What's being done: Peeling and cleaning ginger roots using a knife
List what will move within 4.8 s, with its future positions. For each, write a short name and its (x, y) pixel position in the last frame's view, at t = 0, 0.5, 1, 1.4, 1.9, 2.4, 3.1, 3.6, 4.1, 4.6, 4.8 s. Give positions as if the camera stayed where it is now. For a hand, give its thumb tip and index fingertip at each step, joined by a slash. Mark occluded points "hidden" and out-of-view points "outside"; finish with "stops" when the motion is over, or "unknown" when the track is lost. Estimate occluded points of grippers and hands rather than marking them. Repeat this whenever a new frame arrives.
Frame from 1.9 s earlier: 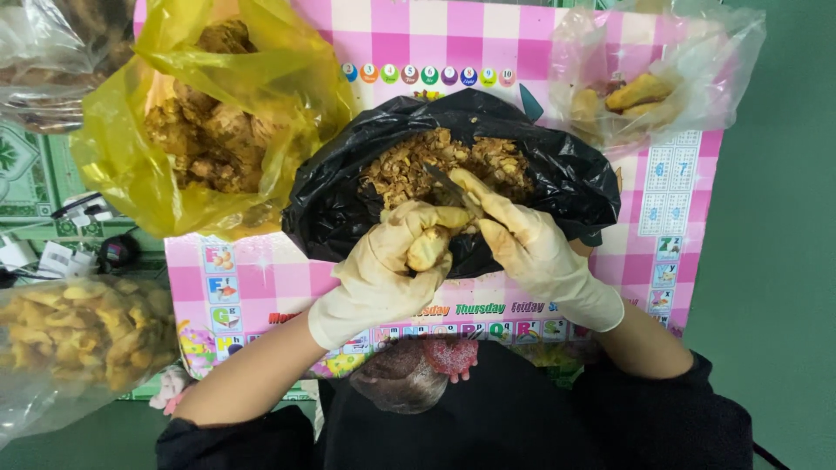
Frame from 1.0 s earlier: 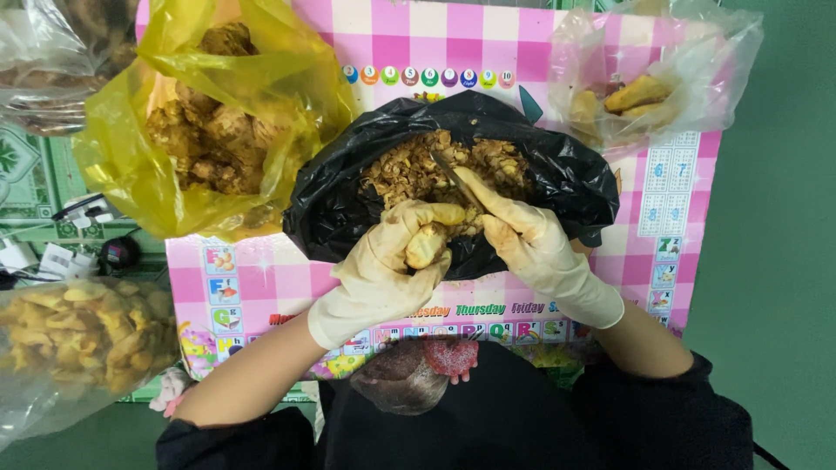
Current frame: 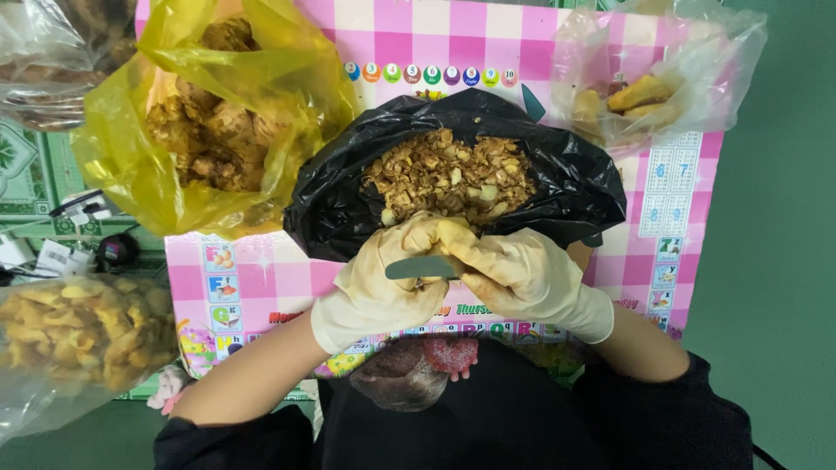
small knife with yellow handle: (458, 268) (460, 252) (477, 227) (481, 224) (475, 227) (476, 232) (466, 255) (464, 244) (467, 225) stops
left hand: (432, 256)/(465, 247) (437, 256)/(460, 238) (438, 249)/(458, 213) (437, 241)/(460, 214) (437, 246)/(462, 215) (438, 240)/(457, 216) (436, 253)/(453, 212) (442, 257)/(441, 249) (434, 244)/(447, 227) stops
right hand: (464, 272)/(452, 247) (467, 266)/(453, 236) (482, 242)/(458, 199) (477, 244)/(465, 180) (482, 227)/(459, 191) (479, 250)/(464, 181) (472, 270)/(455, 223) (476, 250)/(458, 212) (474, 239)/(455, 201) (467, 246)/(462, 209) (465, 246)/(458, 213)

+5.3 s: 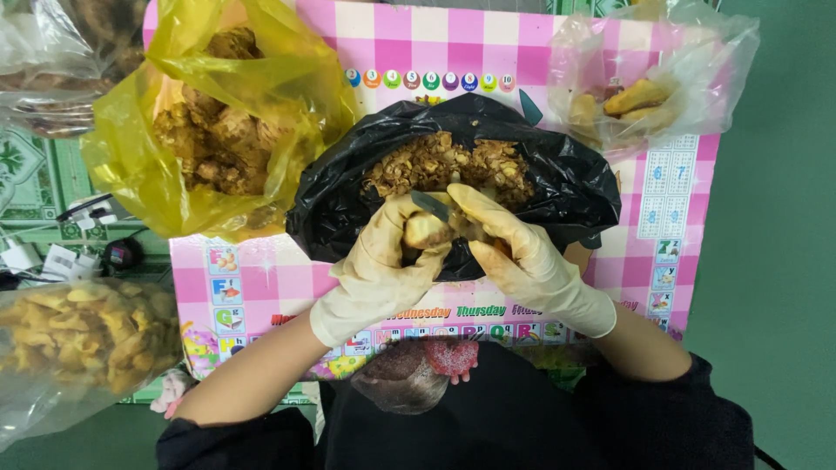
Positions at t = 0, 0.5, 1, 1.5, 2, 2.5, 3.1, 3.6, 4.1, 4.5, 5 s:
partly peeled ginger root: (426, 234) (434, 246) (430, 256) (431, 256) (430, 255) (431, 255) (429, 241) (433, 242) (435, 250) (437, 261) (433, 249)
small knife with yellow handle: (472, 230) (485, 263) (468, 277) (466, 277) (469, 275) (469, 274) (460, 254) (485, 240) (476, 271) (475, 280) (467, 265)
left hand: (432, 241)/(440, 213) (455, 279)/(444, 224) (467, 297)/(455, 244) (472, 296)/(463, 254) (468, 301)/(456, 252) (472, 292)/(467, 250) (464, 270)/(450, 232) (475, 262)/(437, 224) (466, 302)/(454, 240) (461, 311)/(451, 248) (472, 286)/(451, 238)
right hand: (466, 245)/(459, 201) (489, 276)/(463, 216) (487, 287)/(455, 251) (480, 280)/(449, 248) (483, 277)/(447, 252) (480, 279)/(446, 249) (472, 262)/(443, 230) (486, 249)/(462, 210) (485, 284)/(451, 246) (494, 289)/(457, 251) (470, 277)/(443, 239)

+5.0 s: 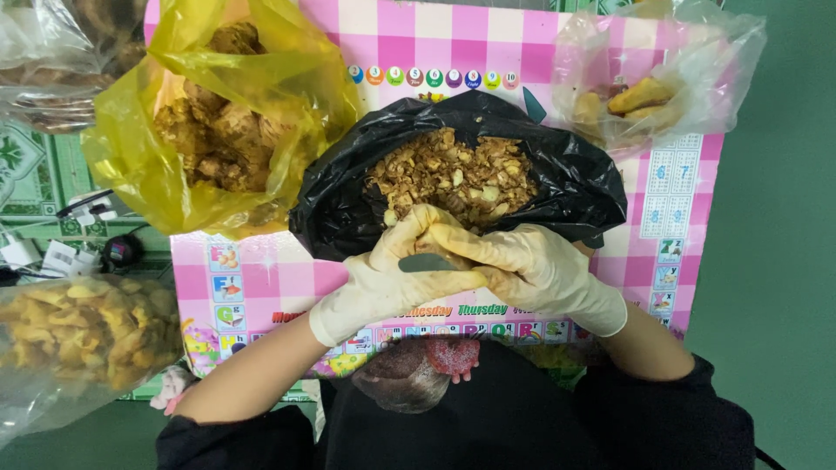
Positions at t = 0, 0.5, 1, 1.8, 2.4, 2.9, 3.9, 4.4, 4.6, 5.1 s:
partly peeled ginger root: (435, 249) (429, 239) (424, 234) (425, 226) (433, 243) (435, 243) (426, 233) (426, 237) (429, 243) (431, 249)
small knife with yellow handle: (469, 265) (465, 254) (480, 219) (482, 222) (485, 246) (472, 261) (475, 224) (471, 223) (472, 250) (462, 250)
left hand: (474, 286)/(453, 238) (453, 260)/(445, 226) (454, 264)/(436, 216) (469, 250)/(445, 197) (474, 283)/(446, 208) (472, 284)/(444, 244) (467, 265)/(440, 210) (471, 273)/(441, 210) (470, 280)/(446, 220) (464, 269)/(451, 235)
right hand: (472, 277)/(445, 239) (477, 261)/(454, 227) (486, 235)/(470, 193) (486, 238)/(470, 188) (489, 256)/(462, 180) (488, 275)/(460, 232) (479, 240)/(462, 199) (476, 243)/(464, 202) (480, 262)/(459, 215) (468, 260)/(456, 230)

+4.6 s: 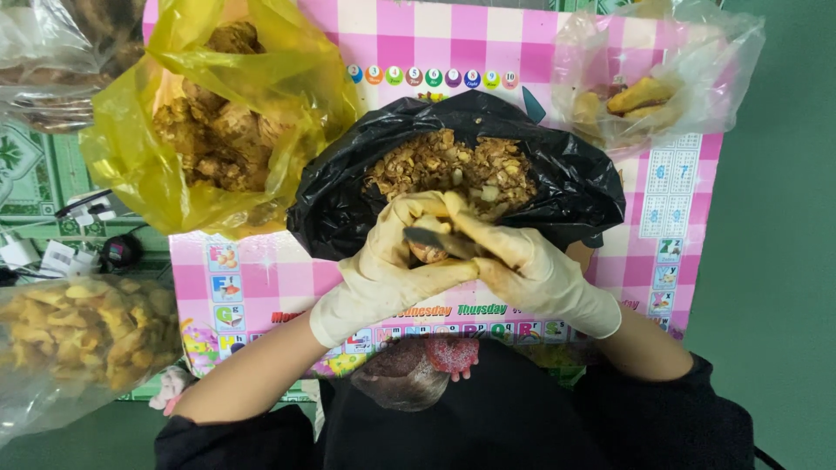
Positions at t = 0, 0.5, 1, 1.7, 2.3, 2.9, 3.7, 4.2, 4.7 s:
small knife with yellow handle: (472, 249) (461, 249) (482, 213) (475, 251) (465, 273) (462, 256) (478, 209) (478, 252) (485, 247)
left hand: (469, 279)/(446, 218) (464, 268)/(451, 234) (474, 269)/(439, 202) (462, 255)/(437, 205) (451, 275)/(453, 225) (460, 271)/(450, 216) (461, 253)/(443, 191) (422, 250)/(445, 210) (397, 230)/(420, 214)
right hand: (480, 261)/(458, 214) (468, 259)/(455, 229) (486, 226)/(464, 182) (480, 262)/(462, 192) (476, 283)/(454, 247) (472, 261)/(447, 225) (485, 226)/(469, 187) (479, 268)/(465, 202) (492, 260)/(471, 196)

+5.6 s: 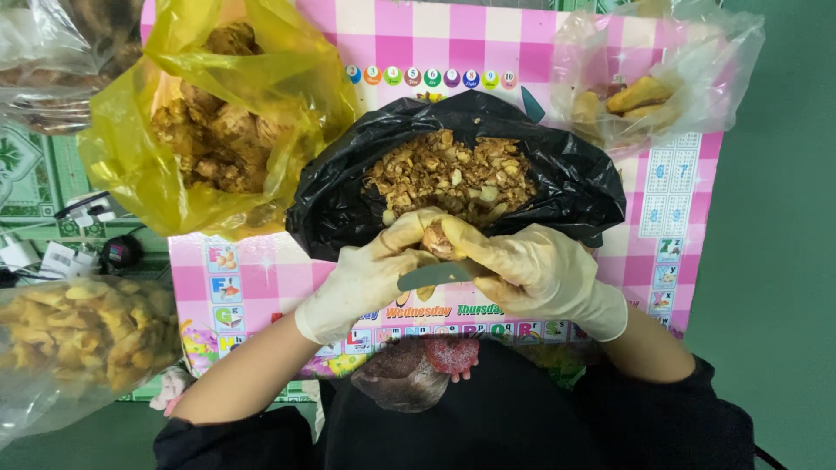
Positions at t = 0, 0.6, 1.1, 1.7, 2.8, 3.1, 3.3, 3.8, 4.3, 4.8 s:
partly peeled ginger root: (440, 243) (445, 242) (423, 219) (429, 234) (437, 249) (436, 246) (438, 246) (436, 246) (429, 226) (417, 216)
small knife with yellow handle: (472, 270) (496, 267) (489, 226) (472, 245) (471, 246) (481, 260) (479, 266) (469, 251) (497, 216) (491, 219)
left hand: (424, 266)/(438, 226) (418, 259)/(425, 272) (419, 249)/(430, 192) (448, 235)/(430, 210) (454, 246)/(450, 241) (467, 242)/(446, 236) (461, 240)/(454, 255) (460, 242)/(452, 239) (448, 227)/(421, 209) (453, 229)/(407, 192)
right hand: (481, 274)/(461, 237) (490, 276)/(477, 205) (490, 248)/(470, 188) (487, 266)/(463, 198) (478, 264)/(464, 218) (484, 278)/(469, 226) (481, 281)/(467, 223) (474, 263)/(464, 223) (505, 209)/(478, 214) (500, 216)/(471, 218)

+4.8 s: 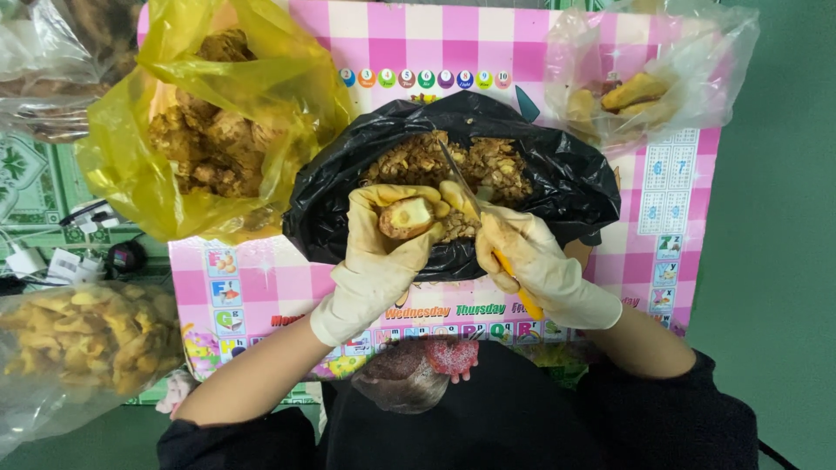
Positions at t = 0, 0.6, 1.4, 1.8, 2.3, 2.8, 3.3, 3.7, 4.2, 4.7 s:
partly peeled ginger root: (409, 218) (419, 229) (428, 265) (432, 267) (424, 247) (422, 248) (420, 240) (371, 224) (373, 228) (378, 237)
small knife with yellow handle: (483, 219) (483, 232) (456, 283) (450, 278) (470, 243) (454, 257) (480, 231) (483, 200) (482, 185) (493, 190)
left hand: (445, 229)/(399, 193) (436, 253)/(439, 202) (437, 280)/(449, 233) (430, 287)/(447, 233) (434, 264)/(421, 209) (442, 260)/(423, 215) (432, 260)/(412, 205) (384, 230)/(368, 182) (382, 245)/(372, 219) (405, 266)/(375, 195)
right hand: (493, 217)/(464, 219) (485, 245)/(462, 186) (467, 293)/(445, 260) (460, 289)/(436, 261) (484, 266)/(460, 222) (461, 266)/(439, 221) (487, 244)/(462, 204) (488, 226)/(475, 185) (489, 214)/(485, 181) (493, 210)/(507, 209)

